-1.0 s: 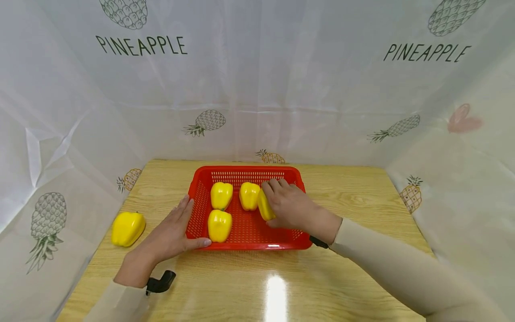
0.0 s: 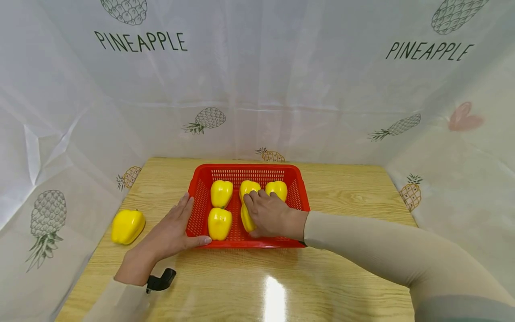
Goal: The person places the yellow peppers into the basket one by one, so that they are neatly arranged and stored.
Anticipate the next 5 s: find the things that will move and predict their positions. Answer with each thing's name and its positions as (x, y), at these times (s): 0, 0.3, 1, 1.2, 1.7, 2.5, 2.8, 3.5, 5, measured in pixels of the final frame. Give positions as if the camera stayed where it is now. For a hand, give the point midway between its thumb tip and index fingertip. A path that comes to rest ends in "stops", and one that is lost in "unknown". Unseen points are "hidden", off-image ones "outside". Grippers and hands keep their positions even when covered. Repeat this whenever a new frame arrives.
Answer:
right hand: (249, 221) (248, 224) (248, 226) (249, 226) (248, 227) (249, 228) (248, 227) (250, 227) (299, 198)

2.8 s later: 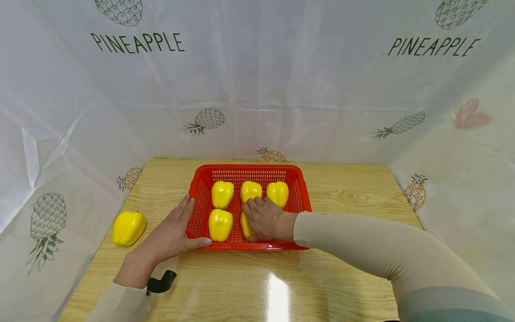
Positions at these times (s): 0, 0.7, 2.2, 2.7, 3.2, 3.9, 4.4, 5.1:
right hand: (249, 228) (250, 228) (300, 199) (302, 220) (302, 228) unknown

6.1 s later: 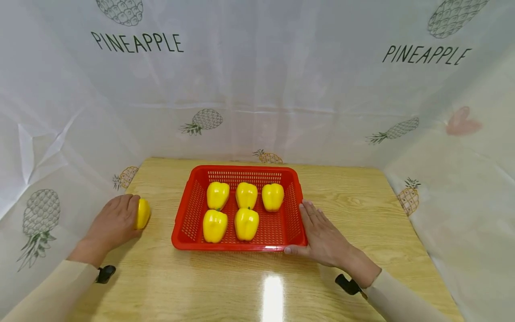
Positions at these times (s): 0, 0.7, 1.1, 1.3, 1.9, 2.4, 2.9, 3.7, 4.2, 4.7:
yellow bell pepper: (140, 214) (154, 198) (165, 189) (174, 187) (210, 189) (230, 197) (254, 206) (272, 219) (274, 223) (274, 223)
left hand: (134, 216) (149, 200) (164, 190) (174, 188) (212, 192) (234, 199) (257, 207) (275, 223) (277, 228) (278, 228)

